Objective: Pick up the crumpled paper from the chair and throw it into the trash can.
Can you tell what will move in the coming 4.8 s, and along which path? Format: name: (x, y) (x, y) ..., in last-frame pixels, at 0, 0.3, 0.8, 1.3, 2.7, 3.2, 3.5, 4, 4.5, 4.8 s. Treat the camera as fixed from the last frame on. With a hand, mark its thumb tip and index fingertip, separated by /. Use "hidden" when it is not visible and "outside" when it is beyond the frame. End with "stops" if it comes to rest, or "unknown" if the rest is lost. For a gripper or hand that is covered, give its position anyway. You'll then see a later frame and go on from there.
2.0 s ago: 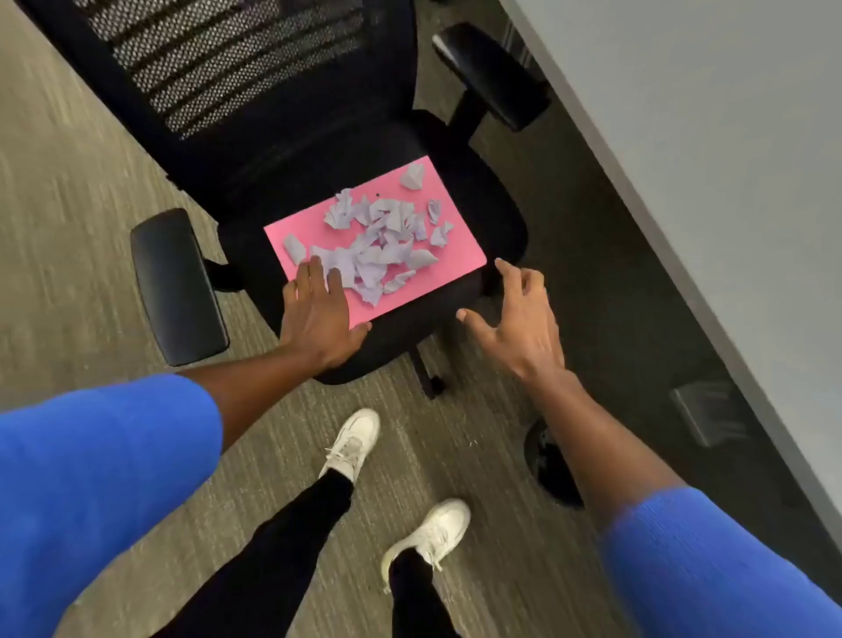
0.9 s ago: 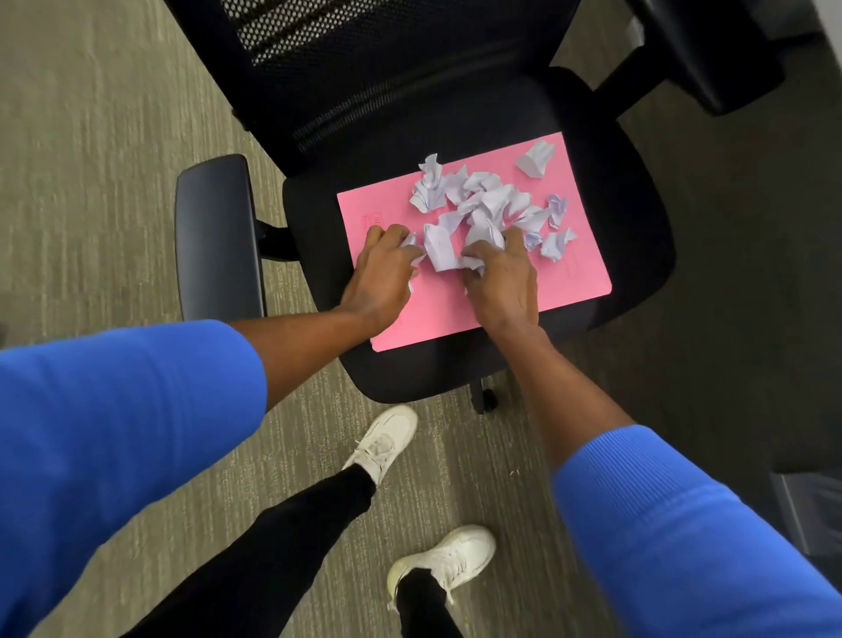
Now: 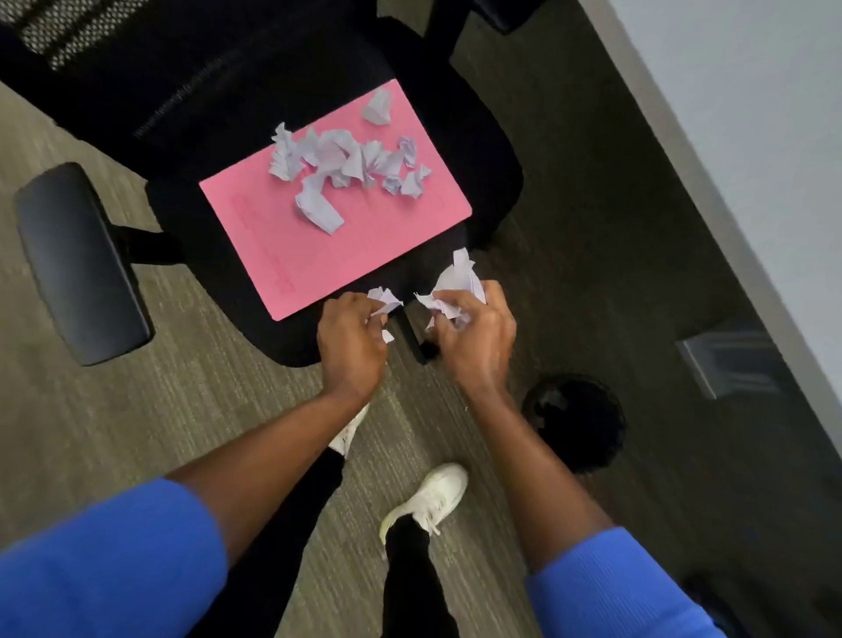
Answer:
bunch of crumpled white paper: (383, 306) (485, 372) (585, 441) (597, 426) hidden hidden hidden hidden hidden hidden
bunch of crumpled white paper: (453, 288) (541, 406) (611, 451) hidden hidden hidden hidden hidden hidden hidden
bunch of crumpled white paper: (295, 159) (295, 159) (295, 159) (295, 159) (295, 159) (313, 166) (317, 183) (323, 232) (460, 311) (545, 376)
bunch of crumpled white paper: (401, 168) (401, 168) (401, 168) (401, 168) (401, 168) (385, 167) (379, 176) (428, 207) (524, 322) (584, 400)
left hand: (376, 321)/(382, 316) (470, 376)/(476, 370) (579, 437)/(571, 434) (592, 420)/(583, 418) (362, 231)/(295, 168) (339, 205)/(308, 142) (308, 194)/(306, 166) (311, 235)/(308, 222) (452, 316)/(454, 306) (538, 376)/(536, 367)
right hand: (438, 317)/(439, 297) (521, 430)/(526, 408) (591, 461)/(592, 451) (589, 435)/(597, 414) (389, 220)/(418, 159) (362, 191)/(372, 134) (367, 181)/(379, 162) (421, 210)/(425, 191) (520, 332)/(526, 313) (577, 405)/(587, 398)

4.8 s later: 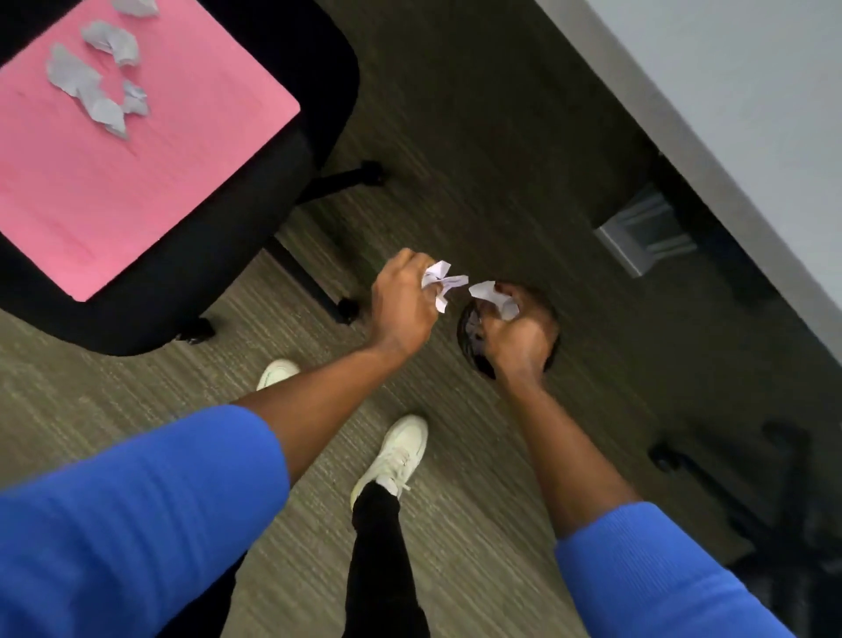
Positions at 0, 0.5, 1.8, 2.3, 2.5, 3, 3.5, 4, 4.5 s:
bunch of crumpled white paper: (442, 281) (519, 323) hidden hidden hidden hidden hidden hidden hidden
bunch of crumpled white paper: (495, 299) (548, 343) hidden hidden hidden hidden hidden hidden hidden
bunch of crumpled white paper: (96, 92) (96, 92) (96, 92) (96, 92) (96, 92) (87, 92) (137, 149) (317, 207) (469, 314)
bunch of crumpled white paper: (121, 29) (121, 29) (121, 29) (121, 29) (121, 29) (136, 65) (188, 124) (383, 229) (509, 316)
left hand: (434, 284)/(429, 274) (507, 325)/(505, 306) (341, 170)/(346, 173) (128, 119)/(29, 70) (121, 136)/(21, 57) (112, 118)/(98, 80) (121, 154)/(129, 145) (316, 216)/(319, 213) (466, 314)/(468, 310)
right hand: (484, 303)/(495, 294) (537, 349)/(544, 342) (408, 227)/(425, 196) (175, 111)/(179, 11) (141, 109)/outside (118, 115)/(81, 49) (160, 122)/(161, 114) (364, 226)/(367, 218) (499, 315)/(503, 318)

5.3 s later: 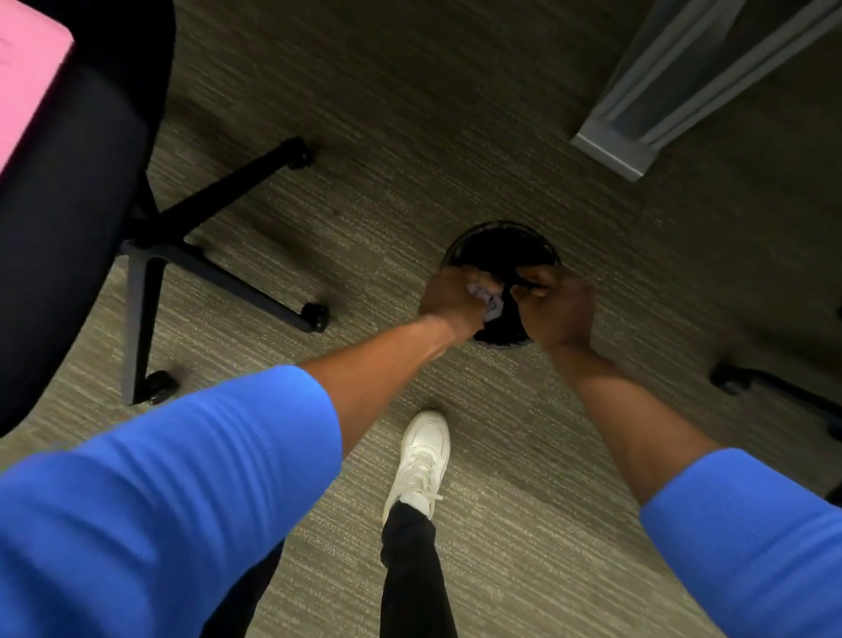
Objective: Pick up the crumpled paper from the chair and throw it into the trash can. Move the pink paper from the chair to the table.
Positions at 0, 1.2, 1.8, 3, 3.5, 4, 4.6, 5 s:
pink paper folder: (24, 66) (24, 66) outside outside hidden hidden hidden hidden
left hand: (476, 301)/(492, 299) outside outside unknown
right hand: (515, 290)/(518, 276) outside/(14, 211) outside outside unknown

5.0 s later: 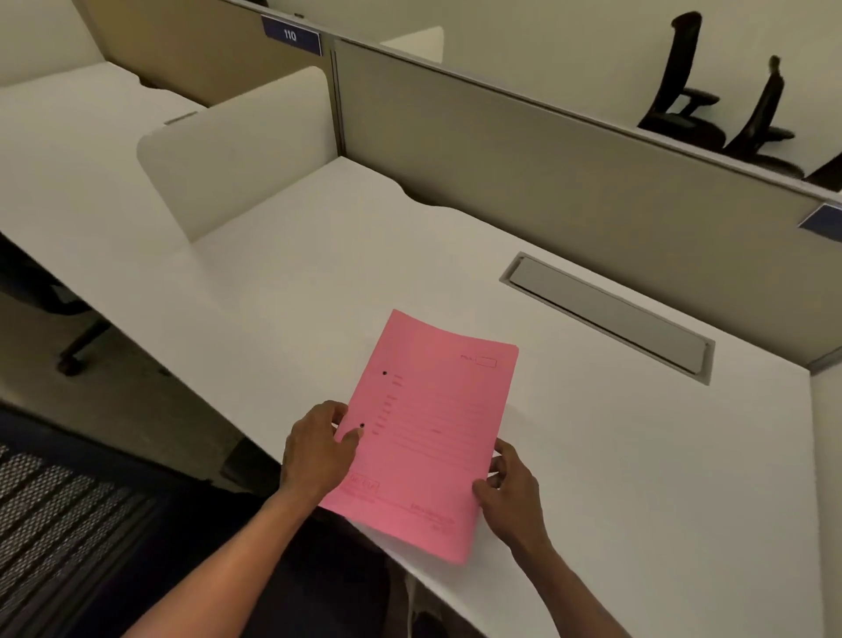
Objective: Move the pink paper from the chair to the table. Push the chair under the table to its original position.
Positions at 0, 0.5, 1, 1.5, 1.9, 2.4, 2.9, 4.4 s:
pink paper folder: (425, 433) (443, 334) (452, 273) (463, 260) (465, 258) (458, 255) stops
left hand: (358, 426)/(347, 412) (397, 330)/(390, 324) (428, 279)/(415, 267) (441, 281)/(424, 249) (441, 278)/(426, 244) (425, 285)/(417, 290) (348, 393)/(332, 409) outside
right hand: (480, 484)/(485, 440) (479, 372)/(485, 338) (478, 303)/(494, 286) (487, 285)/(493, 278) (486, 285)/(492, 281) (474, 315)/(486, 300) (439, 424)/(441, 405) outside

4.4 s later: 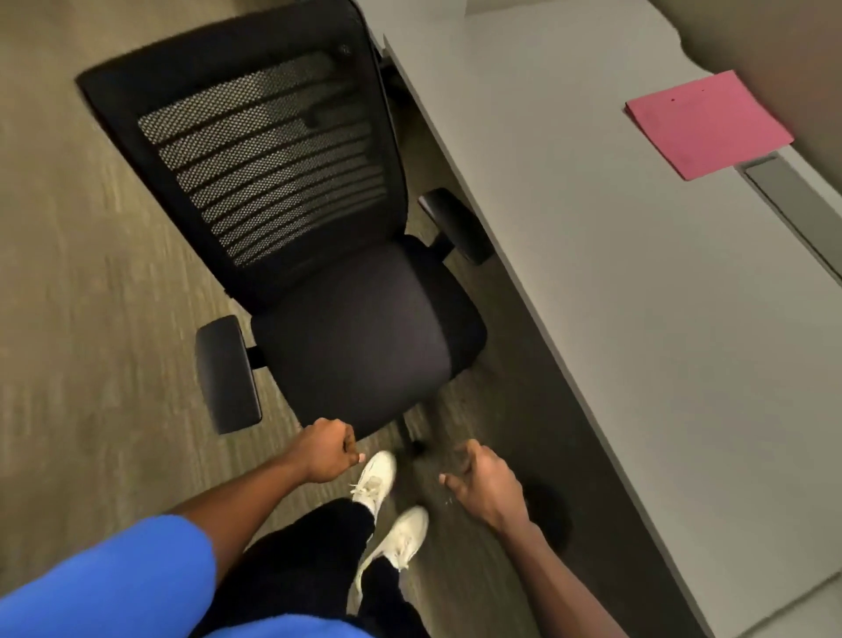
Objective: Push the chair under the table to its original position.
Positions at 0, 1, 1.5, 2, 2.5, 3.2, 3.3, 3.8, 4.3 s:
black mesh-back office chair: (329, 274) (329, 274) (373, 275) (358, 278) (347, 292) (347, 313) (351, 315) (360, 337) (390, 324)
left hand: (364, 457)/(348, 458) (177, 254)/(155, 265) (155, 188)/(152, 171) (82, 190)/(121, 203) outside/(62, 288) (29, 135)/(79, 91) (39, 149)/(104, 108) (101, 140)/(130, 145) (171, 137)/(197, 147)
right hand: (440, 474)/(455, 449) (213, 415)/(243, 391) (185, 418)/(223, 376) (206, 440)/(240, 405) (111, 396)/(159, 353) outside/(32, 265) outside/(54, 280) (47, 267)/(80, 315) (150, 262)/(171, 304)

